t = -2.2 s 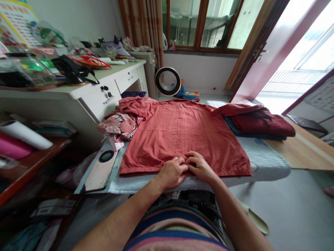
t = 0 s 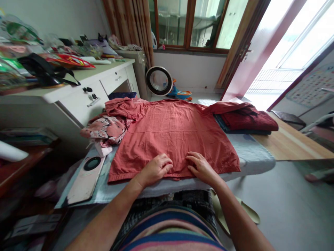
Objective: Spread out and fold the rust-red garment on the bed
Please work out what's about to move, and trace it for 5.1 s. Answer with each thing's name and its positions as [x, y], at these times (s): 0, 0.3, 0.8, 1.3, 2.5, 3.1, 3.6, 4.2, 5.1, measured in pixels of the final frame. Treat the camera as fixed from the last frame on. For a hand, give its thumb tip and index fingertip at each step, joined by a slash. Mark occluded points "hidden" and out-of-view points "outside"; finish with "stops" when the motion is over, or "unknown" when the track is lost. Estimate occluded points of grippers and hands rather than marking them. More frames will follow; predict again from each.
left hand: [171, 167]/[171, 169] [154, 165]/[152, 163] [135, 167]/[135, 160] [128, 169]/[129, 170] [157, 157]/[155, 145] [157, 157]/[155, 146] [156, 157]/[155, 145] [153, 157]/[147, 145] [182, 160]/[183, 148]
right hand: [189, 166]/[184, 159] [192, 156]/[187, 153] [188, 157]/[185, 152] [188, 157]/[186, 152] [188, 157]/[186, 152] [186, 155]/[184, 151] [178, 160]/[179, 147] [180, 160]/[185, 147] [197, 150]/[196, 142]

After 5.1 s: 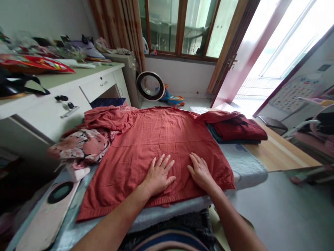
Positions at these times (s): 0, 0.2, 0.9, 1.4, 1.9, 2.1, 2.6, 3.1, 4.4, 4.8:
left hand: [174, 178]/[175, 162] [174, 177]/[175, 162] [195, 171]/[195, 159] [197, 170]/[193, 156] [201, 177]/[199, 159] [201, 179]/[199, 159] [201, 179]/[198, 158] unknown
right hand: [190, 165]/[189, 155] [191, 166]/[193, 156] [214, 155]/[217, 148] [223, 154]/[227, 159] [216, 147]/[218, 149] [218, 147]/[219, 149] [223, 164]/[224, 156] [225, 176]/[228, 164] [169, 138]/[167, 137] [170, 139]/[176, 132]

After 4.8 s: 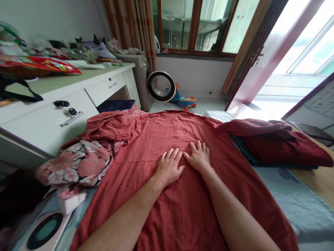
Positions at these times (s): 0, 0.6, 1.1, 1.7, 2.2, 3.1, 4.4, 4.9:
left hand: [184, 166]/[182, 152] [179, 160]/[179, 149] [178, 159]/[175, 147] [165, 154]/[161, 145] [155, 149]/[152, 142] [155, 150]/[148, 142] [164, 153]/[164, 146] [169, 156]/[166, 145]
right hand: [184, 153]/[191, 143] [184, 152]/[191, 144] [178, 148]/[174, 144] [178, 149]/[173, 143] [178, 149]/[173, 144] [173, 150]/[168, 146] [173, 150]/[169, 146] [174, 149]/[176, 142]

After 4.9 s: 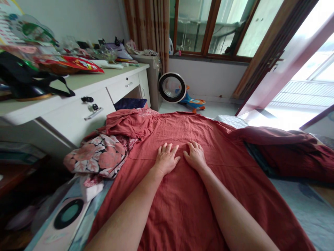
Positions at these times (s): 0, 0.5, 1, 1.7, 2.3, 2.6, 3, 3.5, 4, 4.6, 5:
left hand: [179, 157]/[177, 146] [181, 158]/[177, 147] [183, 161]/[177, 147] [182, 161]/[177, 147] [182, 161]/[177, 147] [179, 158]/[176, 147] [169, 151]/[166, 144] [168, 150]/[163, 142] [168, 151]/[163, 142] [182, 142]/[184, 137] [186, 147]/[185, 140]
right hand: [185, 151]/[186, 144] [184, 152]/[186, 144] [189, 141]/[189, 143] [191, 140]/[191, 140] [189, 140]/[189, 135] [185, 141]/[186, 137] [193, 139]/[196, 138] [187, 141]/[188, 136] [191, 140]/[193, 138] [191, 140]/[191, 137] [194, 140]/[194, 137]

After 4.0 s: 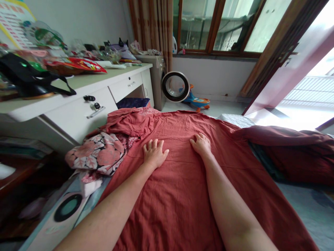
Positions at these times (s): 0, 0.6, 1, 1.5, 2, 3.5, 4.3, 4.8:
left hand: [167, 150]/[162, 141] [182, 142]/[184, 137] [186, 146]/[186, 140] [190, 148]/[188, 139] [190, 147]/[188, 139] [174, 140]/[169, 134] [166, 138]/[159, 133] [166, 137]/[159, 131]
right hand: [191, 139]/[193, 138] [192, 140]/[191, 136] [195, 139]/[195, 136] [199, 138]/[200, 134] [194, 141]/[195, 139] [192, 140]/[194, 136] [207, 140]/[211, 138] [210, 140]/[214, 138]

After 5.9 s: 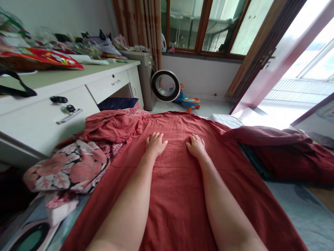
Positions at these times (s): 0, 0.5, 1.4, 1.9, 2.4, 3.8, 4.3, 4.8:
right hand: [188, 142]/[190, 136] [196, 140]/[202, 137] [206, 142]/[211, 141] [179, 135]/[180, 131] [194, 130]/[195, 127] [187, 123]/[189, 119] [185, 121]/[189, 118] [187, 119]/[193, 118]

